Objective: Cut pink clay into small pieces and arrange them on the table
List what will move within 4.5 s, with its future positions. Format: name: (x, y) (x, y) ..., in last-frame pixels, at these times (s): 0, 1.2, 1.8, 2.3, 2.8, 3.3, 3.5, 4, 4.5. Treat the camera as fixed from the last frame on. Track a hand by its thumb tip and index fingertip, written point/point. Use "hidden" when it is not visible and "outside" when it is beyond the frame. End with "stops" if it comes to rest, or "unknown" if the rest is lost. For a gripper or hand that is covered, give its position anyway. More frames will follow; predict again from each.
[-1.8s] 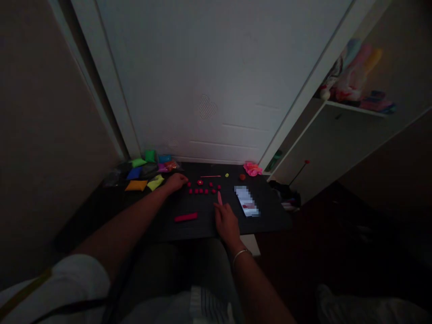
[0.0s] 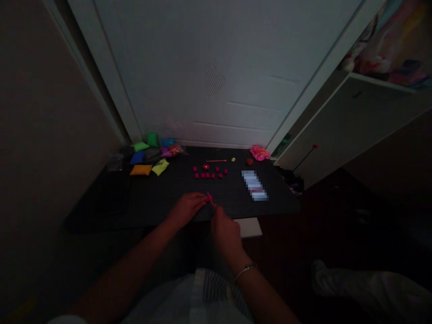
pink plastic knife: (212, 202) (212, 203) (212, 204) (211, 200) (220, 193) (219, 185) (216, 184) (211, 194) (209, 199)
small pink clay piece: hidden (211, 196) (211, 196) (211, 196) (211, 196) (211, 195) (209, 197) (210, 213) (209, 219)
left hand: (205, 203)/(210, 199) (205, 205)/(210, 200) (204, 204)/(211, 199) (204, 204)/(210, 199) (203, 202)/(206, 199) (203, 201)/(204, 195) (201, 192)/(201, 191) (211, 213)/(213, 216) (208, 217)/(212, 219)
right hand: (216, 216)/(215, 210) (215, 218)/(214, 211) (215, 217)/(214, 211) (215, 214)/(213, 208) (224, 213)/(221, 197) (212, 198)/(213, 197) (211, 201)/(209, 195) (207, 217)/(204, 210) (205, 224)/(203, 217)

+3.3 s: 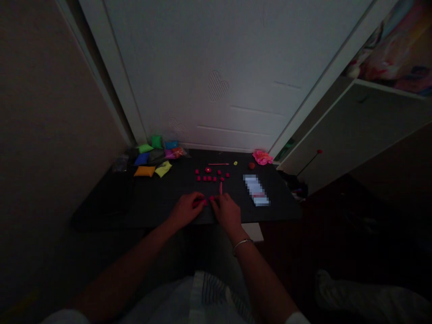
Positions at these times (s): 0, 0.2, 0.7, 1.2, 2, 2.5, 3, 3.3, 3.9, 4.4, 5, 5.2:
pink plastic knife: (221, 189) (217, 187) (212, 197) (210, 202) (211, 200) (217, 195) (226, 193) (226, 191) (218, 201) (208, 206) (206, 208) (205, 208)
small pink clay piece: (212, 198) (210, 200) (210, 217) (210, 223) (210, 222) (204, 207) (199, 186) (199, 187) (203, 186) stops
left hand: (204, 204)/(205, 198) (203, 195)/(203, 194) (211, 216)/(214, 220) (209, 220)/(212, 223) (211, 222)/(213, 225) (207, 207)/(209, 209) (200, 188)/(199, 187) (199, 189)/(198, 185) (203, 189)/(202, 182) (203, 205)/(204, 204) stops
right hand: (213, 201)/(215, 200) (212, 204)/(210, 198) (208, 220)/(205, 213) (206, 227)/(203, 220) (207, 229)/(205, 217) (211, 221)/(211, 206) (225, 206)/(220, 202) (228, 204)/(220, 199) (222, 216)/(220, 209) (213, 225)/(211, 212) (209, 225)/(207, 213) (209, 225)/(207, 214)

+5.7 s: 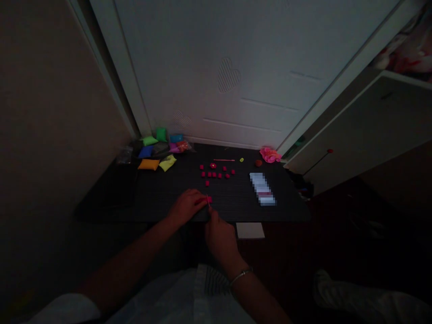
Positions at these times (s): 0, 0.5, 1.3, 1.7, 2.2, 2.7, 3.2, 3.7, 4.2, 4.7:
pink plastic knife: (209, 205) (209, 202) (207, 204) (229, 188) (234, 184) (226, 191) (218, 197) (216, 200) (217, 203) (220, 202)
small pink clay piece: (210, 199) (210, 199) (210, 199) (210, 199) (221, 194) (222, 210) (222, 222) (223, 226) (220, 228) (218, 228)
left hand: (207, 202)/(208, 200) (207, 202)/(208, 200) (203, 200)/(203, 200) (200, 197)/(201, 193) (200, 198)/(202, 195) (219, 209)/(218, 212) (220, 216)/(223, 221) (218, 222)/(221, 225) stops
right hand: (210, 223)/(209, 211) (210, 219)/(209, 209) (211, 222)/(209, 211) (219, 205)/(218, 197) (223, 196)/(224, 194) (222, 215)/(218, 207) (215, 224)/(213, 213) (213, 230)/(213, 216) (215, 231)/(213, 219) (216, 231)/(216, 215)

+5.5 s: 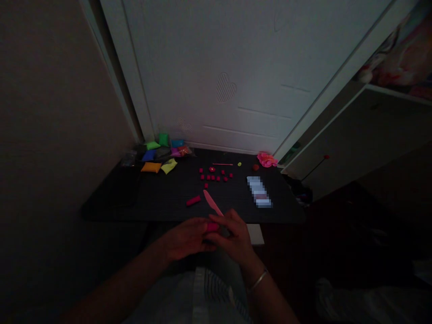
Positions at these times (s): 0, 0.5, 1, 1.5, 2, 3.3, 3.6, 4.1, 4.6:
pink plastic knife: (213, 203) (213, 203) (210, 198) (226, 180) (224, 178) (222, 193) stops
small pink clay piece: (212, 227) (212, 222) (209, 219) (221, 191) (218, 190) stops
left hand: (207, 227)/(214, 224) (213, 223)/(216, 224) (211, 222)/(211, 225) (201, 198)/(198, 192) (201, 201)/(202, 198) (214, 198)/(217, 189) (214, 198)/(217, 188) (214, 199)/(215, 189) (207, 196)/(209, 188)
right hand: (208, 236)/(209, 218) (211, 230)/(209, 216) (211, 229)/(207, 212) (220, 195)/(221, 189) (217, 193)/(220, 186) (223, 204)/(223, 195) stops

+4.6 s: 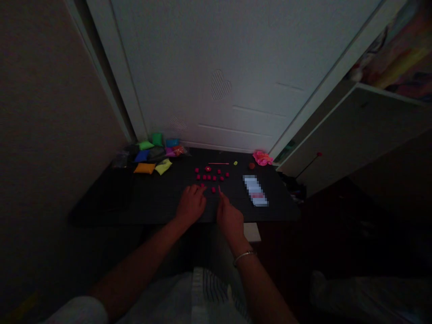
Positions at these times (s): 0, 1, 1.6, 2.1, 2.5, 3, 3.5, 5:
pink plastic knife: (220, 191) (209, 206) (208, 207) (207, 204) (206, 206) (204, 203) (216, 188) (214, 200)
small pink clay piece: hidden hidden (207, 199) (207, 199) (207, 199) (207, 199) (206, 199) (209, 220)
left hand: (203, 197)/(206, 189) (204, 205)/(206, 202) (205, 204)/(206, 202) (204, 204)/(205, 203) (200, 202)/(201, 201) (197, 202)/(199, 198) (198, 202)/(199, 201) (210, 217)/(213, 222)
right hand: (221, 205)/(221, 196) (210, 217)/(210, 215) (209, 219)/(208, 214) (209, 214)/(208, 211) (210, 221)/(209, 215) (210, 215)/(207, 208) (205, 203)/(209, 199) (205, 226)/(205, 212)

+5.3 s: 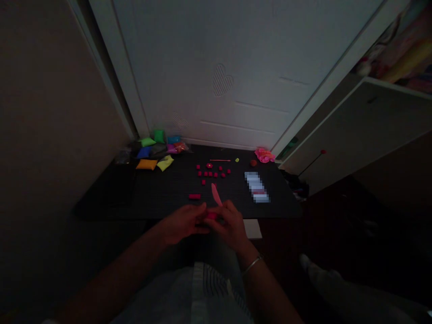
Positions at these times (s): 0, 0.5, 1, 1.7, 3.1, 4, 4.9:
pink plastic knife: (217, 195) (218, 197) (218, 196) (214, 200) (218, 197) (223, 195) (228, 184)
pink clay strip: (194, 196) (194, 196) (194, 196) (194, 196) (194, 196) (194, 196) (208, 197)
small pink clay piece: (211, 216) (210, 219) (212, 216) (211, 219) (209, 216) (211, 210) (223, 185)
left hand: (206, 206)/(211, 216) (208, 217)/(216, 216) (208, 216)/(215, 217) (208, 219)/(215, 217) (205, 212)/(210, 217) (206, 208)/(209, 209) (211, 199)/(210, 195)
right hand: (206, 221)/(206, 213) (207, 225)/(206, 212) (209, 222)/(207, 210) (209, 225)/(204, 215) (210, 221)/(208, 212) (213, 215)/(212, 207) (227, 199)/(226, 186)

